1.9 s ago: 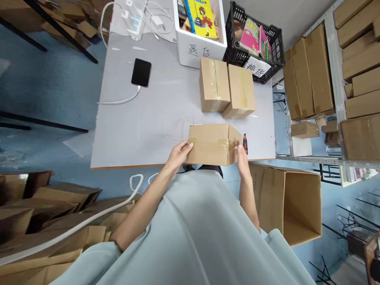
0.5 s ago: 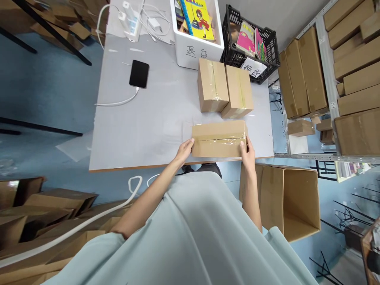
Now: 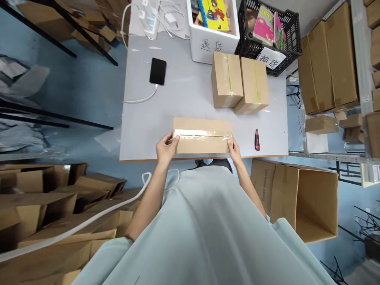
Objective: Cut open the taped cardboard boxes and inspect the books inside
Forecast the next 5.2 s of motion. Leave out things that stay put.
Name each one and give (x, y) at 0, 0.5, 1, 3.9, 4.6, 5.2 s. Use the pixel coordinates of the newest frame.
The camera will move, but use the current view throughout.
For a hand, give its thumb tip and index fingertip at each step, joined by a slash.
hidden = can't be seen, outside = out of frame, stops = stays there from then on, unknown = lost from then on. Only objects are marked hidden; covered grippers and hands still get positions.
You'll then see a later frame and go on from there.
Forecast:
long taped cardboard box: (202, 135) (212, 133) (223, 132) (216, 129) (212, 131) (209, 132)
red and black utility knife: (257, 140) (257, 140) (257, 140) (257, 140) (255, 130) (203, 134)
small taped cardboard box: (227, 79) (227, 79) (227, 79) (254, 81) stops
small taped cardboard box: (254, 85) (254, 85) (254, 85) (278, 85) (278, 82) (278, 82)
left hand: (180, 136)/(177, 132) (177, 134)/(179, 132) (206, 135)/(204, 133) (250, 93)/(239, 88) (199, 132)/(187, 122) (193, 138)/(193, 125)
right hand: (230, 139)/(229, 132) (242, 137)/(238, 135) (242, 135)/(244, 126) (268, 112)/(271, 112) (253, 129)/(253, 126) (200, 135)/(201, 135)

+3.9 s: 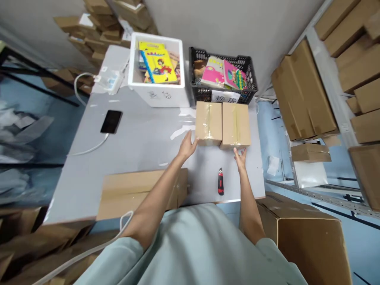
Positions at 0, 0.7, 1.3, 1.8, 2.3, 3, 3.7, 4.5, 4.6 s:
long taped cardboard box: (142, 192) (138, 194) (133, 196) (132, 196) (131, 196) (144, 192) (149, 191) (179, 184) (179, 185)
red and black utility knife: (220, 182) (209, 179) (112, 206) (112, 204) (158, 192) (204, 180) (194, 189) (189, 181) (189, 180)
left hand: (199, 139)/(191, 132) (110, 204)/(114, 183) (103, 211)/(122, 186) (104, 212)/(122, 185) (96, 212)/(119, 185) (112, 204)/(116, 185) (111, 196)/(114, 185) (158, 192)/(156, 169) (159, 192)/(158, 169)
right hand: (231, 152)/(241, 148) (206, 178)/(210, 172) (109, 208)/(123, 201) (108, 205)/(124, 198) unknown

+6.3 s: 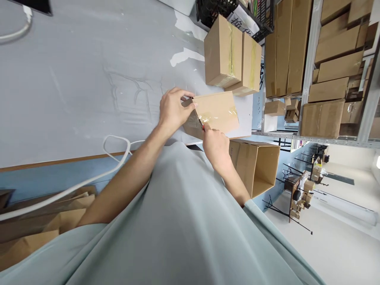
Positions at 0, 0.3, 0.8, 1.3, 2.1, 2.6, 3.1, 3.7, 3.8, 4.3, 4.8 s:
red and black utility knife: (202, 126) (202, 127) (208, 139) (239, 123) (231, 122) (231, 120) (231, 119) (233, 128) (232, 128) (230, 123) (235, 135)
left hand: (194, 105)/(195, 98) (195, 108)/(195, 102) (195, 108)/(193, 103) (187, 103)/(184, 91) (232, 115)/(229, 110) (232, 117)/(230, 110) (232, 116)/(229, 111) (234, 117)/(227, 112) (233, 116)/(227, 111) (228, 117)/(228, 112) (226, 117)/(229, 108)
right hand: (206, 131)/(204, 127) (209, 133)/(206, 131) (212, 144)/(209, 137) (239, 123)/(237, 118) (233, 125)/(229, 116) (234, 124)/(229, 117) (235, 126)/(230, 125) (237, 133)/(232, 125) (236, 132)/(231, 126) (233, 131)/(230, 124) (238, 136)/(234, 132)

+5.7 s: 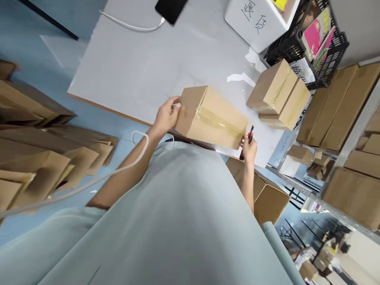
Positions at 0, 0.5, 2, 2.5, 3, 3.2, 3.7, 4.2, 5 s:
long taped cardboard box: (211, 118) (205, 118) (209, 117) (210, 118) (212, 117) (211, 117) (202, 115) (234, 131) (237, 130)
red and black utility knife: (243, 141) (238, 128) (244, 134) (248, 138) (252, 141) (263, 144) (231, 143) (258, 139) (228, 140)
left hand: (183, 104)/(181, 97) (188, 113)/(190, 99) (190, 117)/(188, 103) (198, 109)/(192, 99) (199, 108)/(192, 99) (198, 108)/(191, 98) (175, 96)/(171, 88) unknown

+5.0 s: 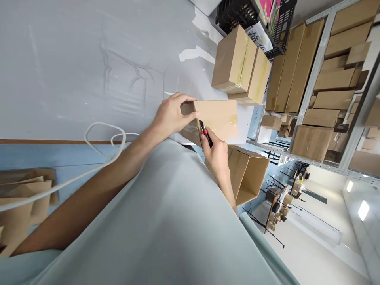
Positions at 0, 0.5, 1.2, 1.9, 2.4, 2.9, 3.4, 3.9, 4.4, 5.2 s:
red and black utility knife: (206, 134) (203, 133) (209, 155) (236, 137) (233, 130) (231, 140) (236, 127) (232, 134) hidden hidden
left hand: (196, 114)/(197, 103) (197, 114)/(198, 104) (197, 114)/(196, 103) (228, 127)/(227, 121) (227, 127)/(226, 121) (228, 130)/(228, 121) (221, 123)/(217, 112) (191, 125)/(182, 108) (188, 127)/(191, 106) (193, 124)/(198, 109)
right hand: (204, 135)/(200, 127) (202, 136)/(203, 129) (210, 158)/(208, 147) (234, 138)/(231, 130) (230, 132)/(228, 124) (229, 141)/(225, 137) (235, 130)/(234, 125) (234, 122)/(228, 120) (236, 127)/(232, 122) (236, 134)/(231, 131)

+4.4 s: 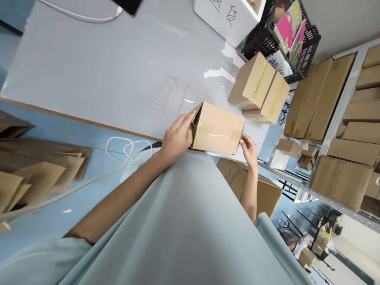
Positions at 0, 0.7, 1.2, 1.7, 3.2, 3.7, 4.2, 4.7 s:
long taped cardboard box: (217, 129) (216, 130) (211, 129) (219, 139) (197, 125) (201, 119) (201, 124) (199, 124)
left hand: (189, 129)/(197, 110) (194, 127)/(203, 114) (167, 115)/(173, 116) (187, 118)/(188, 124) (168, 135)/(153, 113) (174, 138)/(159, 110) (200, 135)/(203, 132) (182, 126)/(182, 118)
right hand: (241, 140)/(239, 135) (240, 148)/(237, 144) (236, 135)/(236, 136) (251, 149)/(245, 149) (221, 123)/(220, 115) (231, 98)/(237, 96) (207, 136)/(205, 136) (214, 140)/(214, 134)

